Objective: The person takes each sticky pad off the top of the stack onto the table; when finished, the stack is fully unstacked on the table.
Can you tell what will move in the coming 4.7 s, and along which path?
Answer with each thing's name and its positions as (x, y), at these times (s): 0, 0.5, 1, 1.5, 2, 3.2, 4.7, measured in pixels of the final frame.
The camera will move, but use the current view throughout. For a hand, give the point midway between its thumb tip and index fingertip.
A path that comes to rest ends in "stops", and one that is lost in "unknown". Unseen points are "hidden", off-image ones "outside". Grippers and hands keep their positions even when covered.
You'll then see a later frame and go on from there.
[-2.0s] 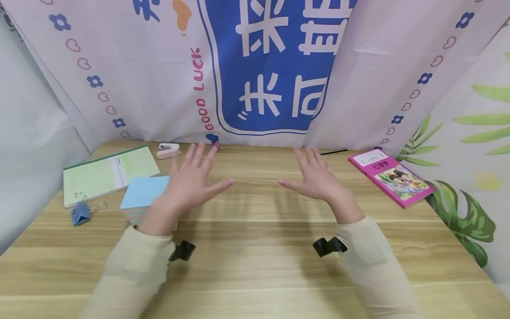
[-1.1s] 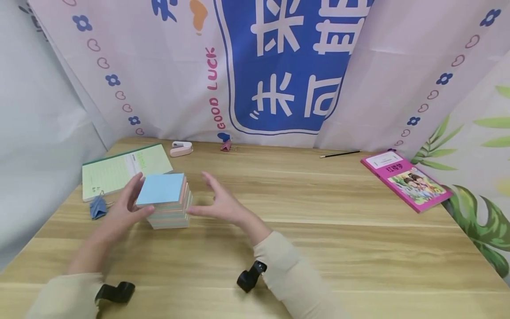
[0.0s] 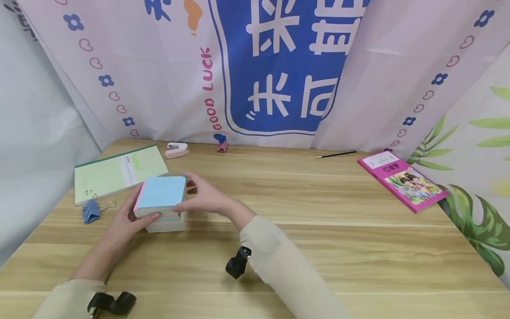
blue sticky pad: (162, 192) (207, 187) (223, 172) (212, 170) stops
pink sticky pad: hidden (159, 195) (159, 195) (159, 195) (159, 195) (190, 193) (246, 169)
right hand: (171, 189) (214, 183) (228, 171) (217, 168) (202, 174) (198, 191) (254, 165)

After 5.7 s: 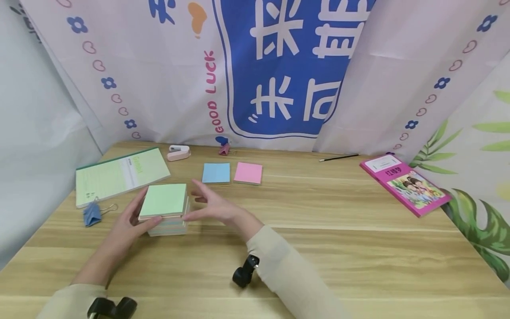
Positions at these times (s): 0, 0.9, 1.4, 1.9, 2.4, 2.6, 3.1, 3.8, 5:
green sticky pad: (163, 200) (203, 195) (276, 174) stops
yellow sticky pad: hidden (162, 203) (162, 203) (162, 203) (162, 203) (162, 203) (162, 203) (193, 197) (311, 174)
right hand: (182, 195) (210, 191) (281, 175) (283, 171) (280, 157) (248, 163) (181, 196) (203, 195) (319, 172)

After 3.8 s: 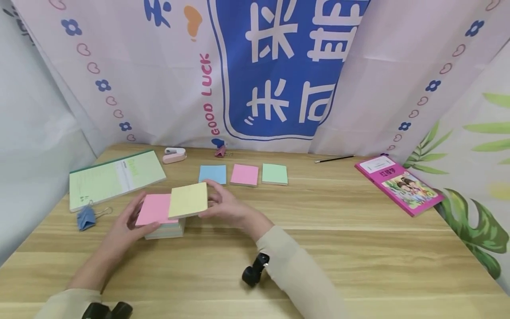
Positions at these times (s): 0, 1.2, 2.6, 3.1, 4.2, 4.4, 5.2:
yellow sticky pad: (189, 199) (307, 176) stops
pink sticky pad: (154, 209) (154, 209) (154, 209) (179, 206) (338, 168) (344, 173) (340, 177)
right hand: (199, 197) (315, 173) (171, 208) (187, 204) (337, 173) (343, 177) (339, 181)

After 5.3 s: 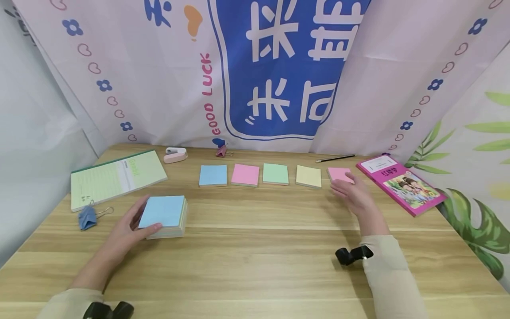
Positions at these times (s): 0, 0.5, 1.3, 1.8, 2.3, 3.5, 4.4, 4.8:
blue sticky pad: (163, 211) (163, 211) (163, 211) (170, 211) (223, 201) (372, 205) stops
right hand: (332, 177) (242, 180) (170, 209) (180, 209) (232, 197) (380, 204) (348, 175) (261, 180)

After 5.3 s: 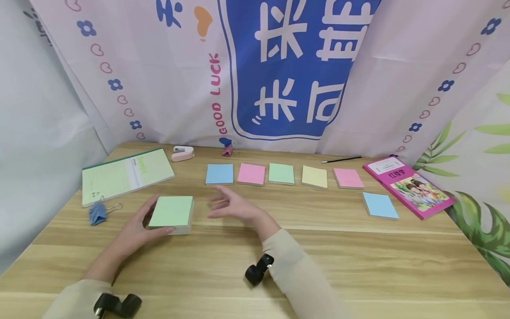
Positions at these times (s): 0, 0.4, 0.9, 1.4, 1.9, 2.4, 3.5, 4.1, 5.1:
green sticky pad: (171, 211) (171, 211) (188, 210) (261, 199) (328, 195) (340, 200) stops
yellow sticky pad: hidden hidden (171, 213) (171, 213) (171, 213) (171, 213) (171, 213) (171, 213) (188, 212)
right hand: (204, 198) (180, 210) (195, 208) (266, 196) (334, 194) (347, 200) (276, 175) (191, 205) (196, 209)

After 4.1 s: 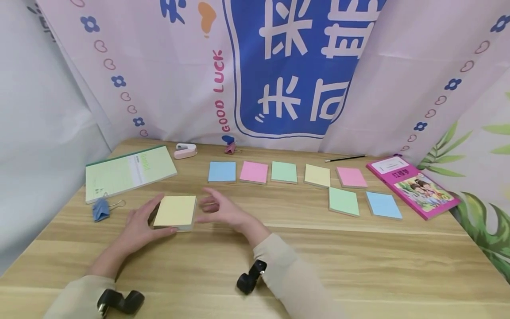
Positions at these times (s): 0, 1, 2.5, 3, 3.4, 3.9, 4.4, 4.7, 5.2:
yellow sticky pad: (175, 211) (191, 210) (303, 197) stops
green sticky pad: hidden (174, 213) (174, 213) (174, 213) (174, 213) (174, 213) (174, 213) (176, 212) (193, 207)
right hand: (194, 203) (199, 207) (312, 198) (311, 187) (254, 183) (200, 200) (182, 213) (183, 211) (198, 206)

